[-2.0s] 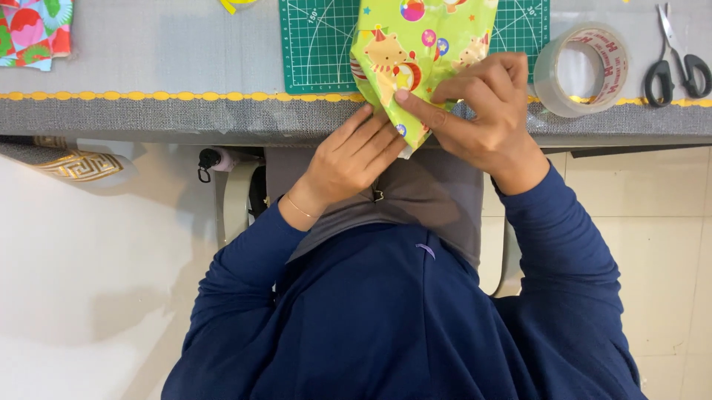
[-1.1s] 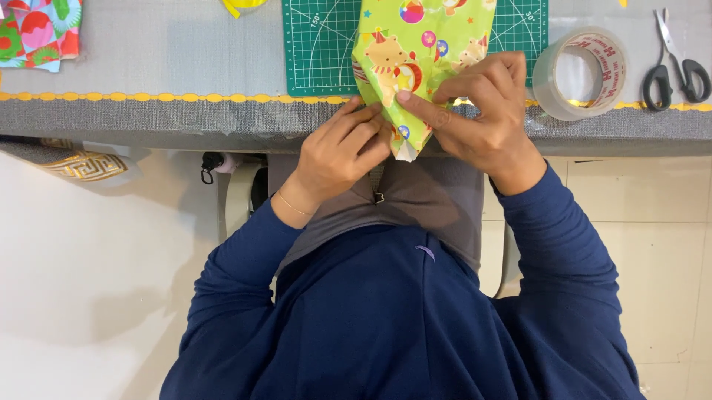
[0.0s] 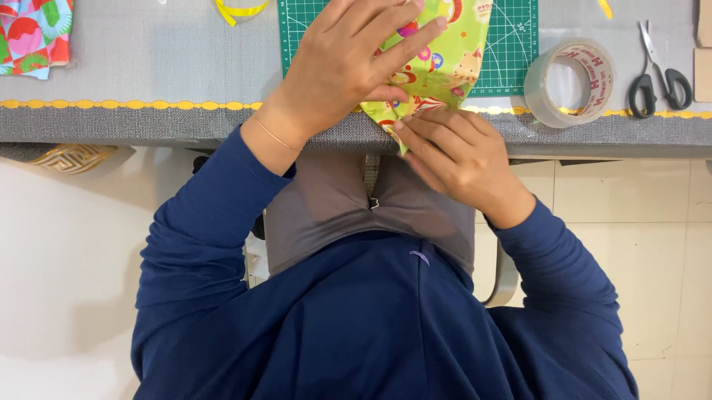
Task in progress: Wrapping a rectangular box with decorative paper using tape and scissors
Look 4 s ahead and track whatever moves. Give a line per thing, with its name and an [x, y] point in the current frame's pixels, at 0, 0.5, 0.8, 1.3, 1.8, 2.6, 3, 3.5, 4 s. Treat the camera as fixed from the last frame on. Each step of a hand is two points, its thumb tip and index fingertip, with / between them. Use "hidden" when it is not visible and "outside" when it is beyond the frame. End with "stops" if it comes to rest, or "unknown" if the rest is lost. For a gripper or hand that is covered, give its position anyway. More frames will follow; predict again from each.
box wrapped in green patterned paper: [436, 53] [430, 56] [432, 53] [429, 45] [431, 20] [420, 13] [422, 2] [420, 0] outside
left hand: [408, 99]/[440, 22] [432, 96]/[447, 9] [394, 121]/[447, 10] [403, 86]/[434, 3] [385, 96]/[413, 31] [391, 85]/[389, 57] [417, 75]/[380, 57] [416, 74]/[384, 56] [409, 74]/[382, 55]
right hand: [403, 145]/[395, 126] [381, 168]/[381, 129] [387, 178]/[381, 172] [421, 87]/[417, 100] [427, 59]/[420, 72] [446, 63]/[423, 71] [425, 51]/[443, 48] [504, 115]/[516, 108] [488, 91]/[492, 91]

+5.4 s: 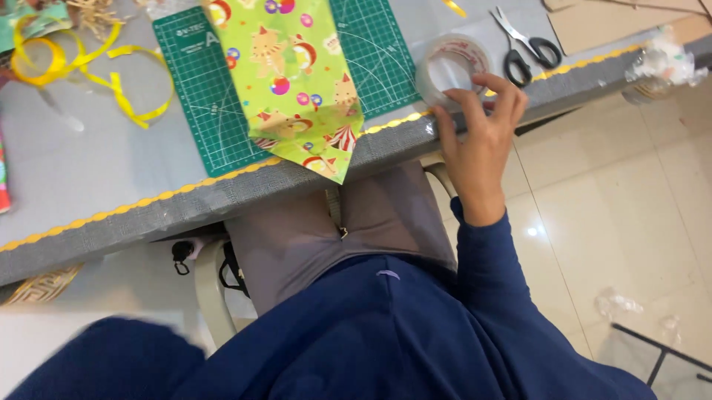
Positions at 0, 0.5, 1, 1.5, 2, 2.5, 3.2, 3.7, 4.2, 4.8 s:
roll of clear tape: [453, 71] [446, 79] [419, 139] [341, 184] [363, 189] [353, 190] [361, 204] [325, 184] [330, 186] [331, 182]
right hand: [439, 105]/[448, 99] [430, 107]/[440, 105] [424, 182]/[432, 172] [380, 219]/[391, 187] [392, 247]/[375, 206] [377, 238]/[357, 214] [365, 172]/[359, 162] [370, 218]/[356, 222] [367, 198]/[370, 198] [382, 188]/[378, 183]

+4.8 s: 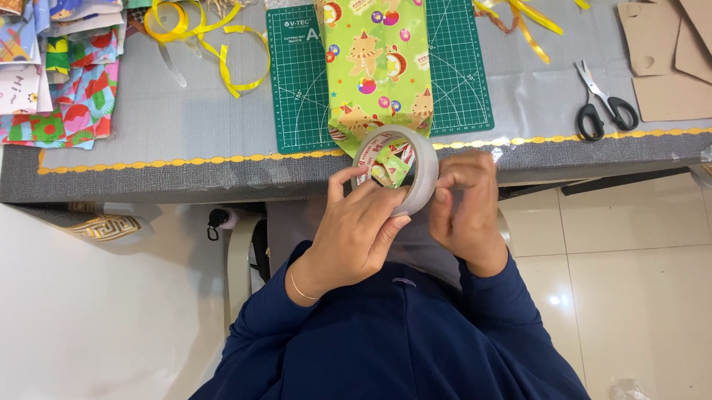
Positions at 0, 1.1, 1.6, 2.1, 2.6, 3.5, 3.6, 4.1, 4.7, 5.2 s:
roll of clear tape: [396, 171] [412, 166] [446, 214] [480, 154] [488, 127] [490, 122] [488, 121] [489, 116] [497, 95] [514, 98]
black-handled scissors: [601, 103] [601, 103] [601, 103] [598, 99] [593, 116] [573, 104] [574, 103] [558, 90] [561, 82] [567, 85]
cut piece of clear tape: hidden hidden hidden hidden hidden hidden hidden hidden [511, 38] [483, 59]
left hand: [408, 215]/[412, 193] [410, 214]/[418, 189] [461, 190]/[457, 172] [514, 121]/[507, 118] [518, 84]/[509, 82] [518, 77]/[513, 73] [518, 75]/[514, 72] [528, 49]/[516, 53] [517, 23]/[505, 35] [476, 48]/[467, 63]
right hand: [443, 187]/[439, 183] [471, 154]/[462, 163] [467, 178]/[466, 184] [613, 108]/[623, 102] [601, 142]/[607, 111] [582, 125]/[582, 94] [583, 124]/[583, 96] [560, 121]/[579, 80] [573, 97]/[576, 87] [542, 68]/[543, 58]

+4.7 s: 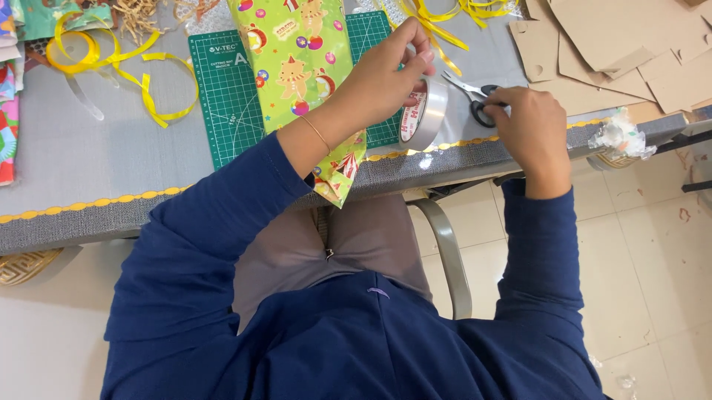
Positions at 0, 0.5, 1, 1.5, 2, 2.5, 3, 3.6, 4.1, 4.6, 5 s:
box wrapped in green patterned paper: [296, 64] [296, 64] [296, 64] [296, 64] [306, 90] [304, 82] [300, 73] [296, 70] [297, 70] [301, 71] [307, 62]
roll of clear tape: [423, 113] [439, 114] [465, 106] stops
cut piece of clear tape: [427, 64] [404, 87] [357, 166] [344, 190] [351, 190] [345, 139] [355, 113] [330, 112] [326, 113] [329, 114] hidden
left hand: [430, 51]/[421, 62] [397, 78]/[392, 90] [350, 163]/[351, 172] [317, 187]/[334, 192] [305, 151]/[296, 136] [311, 153]/[300, 139] [327, 132]/[299, 137] [317, 122]/[293, 136] [314, 123]/[293, 138] [316, 126]/[293, 137] [293, 123]/[246, 68]
right hand: [487, 108]/[488, 99] [457, 88]/[456, 79] [391, 151]/[397, 121] [352, 184]/[359, 189] [349, 198]/[351, 196] [341, 148]/[355, 141] [337, 129]/[359, 111] [333, 121]/[337, 120] [326, 122]/[332, 116] [333, 103]/[349, 72] [340, 99]/[344, 49]

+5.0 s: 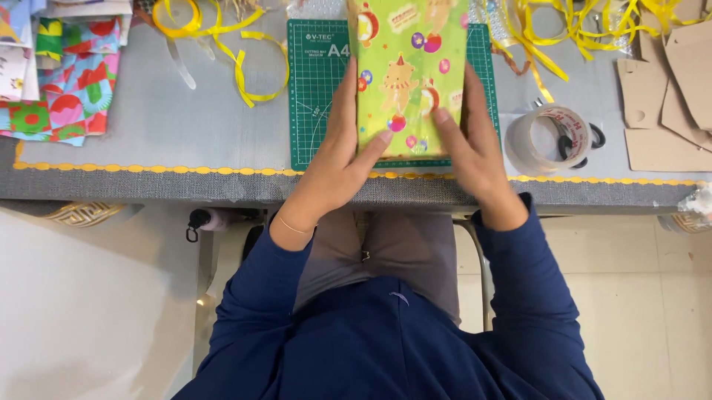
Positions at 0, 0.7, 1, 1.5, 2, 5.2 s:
box wrapped in green patterned paper: [409, 64] [442, 94] [433, 99] [433, 96] [436, 97] [413, 42]
left hand: [388, 127]/[355, 62] [406, 170]/[394, 97] [413, 167]/[417, 103] [412, 155]/[416, 87] [417, 164]/[411, 89] outside
right hand: [442, 111]/[456, 59] [447, 192]/[471, 121] [435, 181]/[432, 146] [397, 187]/[474, 128] [424, 183]/[446, 153] outside

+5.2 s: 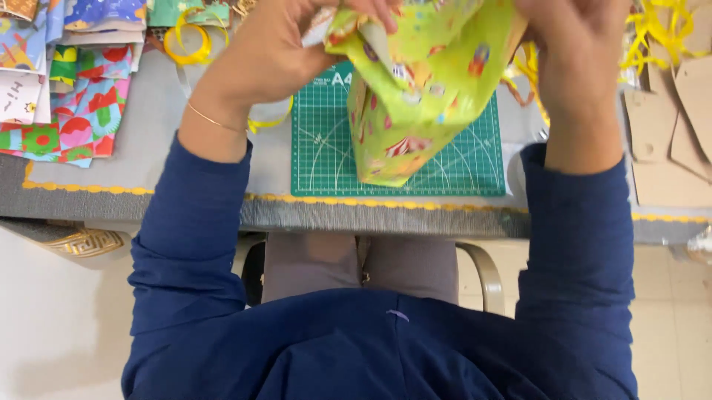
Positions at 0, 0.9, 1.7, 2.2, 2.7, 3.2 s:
box wrapped in green patterned paper: [417, 83] [394, 82] [369, 88] [476, 78] [398, 44] [422, 49]
left hand: [368, 43]/[376, 29] outside/[326, 21] outside/[294, 14] [365, 100]/outside [377, 43]/[398, 32] [421, 106]/[420, 59]
right hand: outside [461, 85]/[448, 56] [438, 91]/[427, 89] outside [507, 56]/[499, 18] [447, 99]/[445, 110]

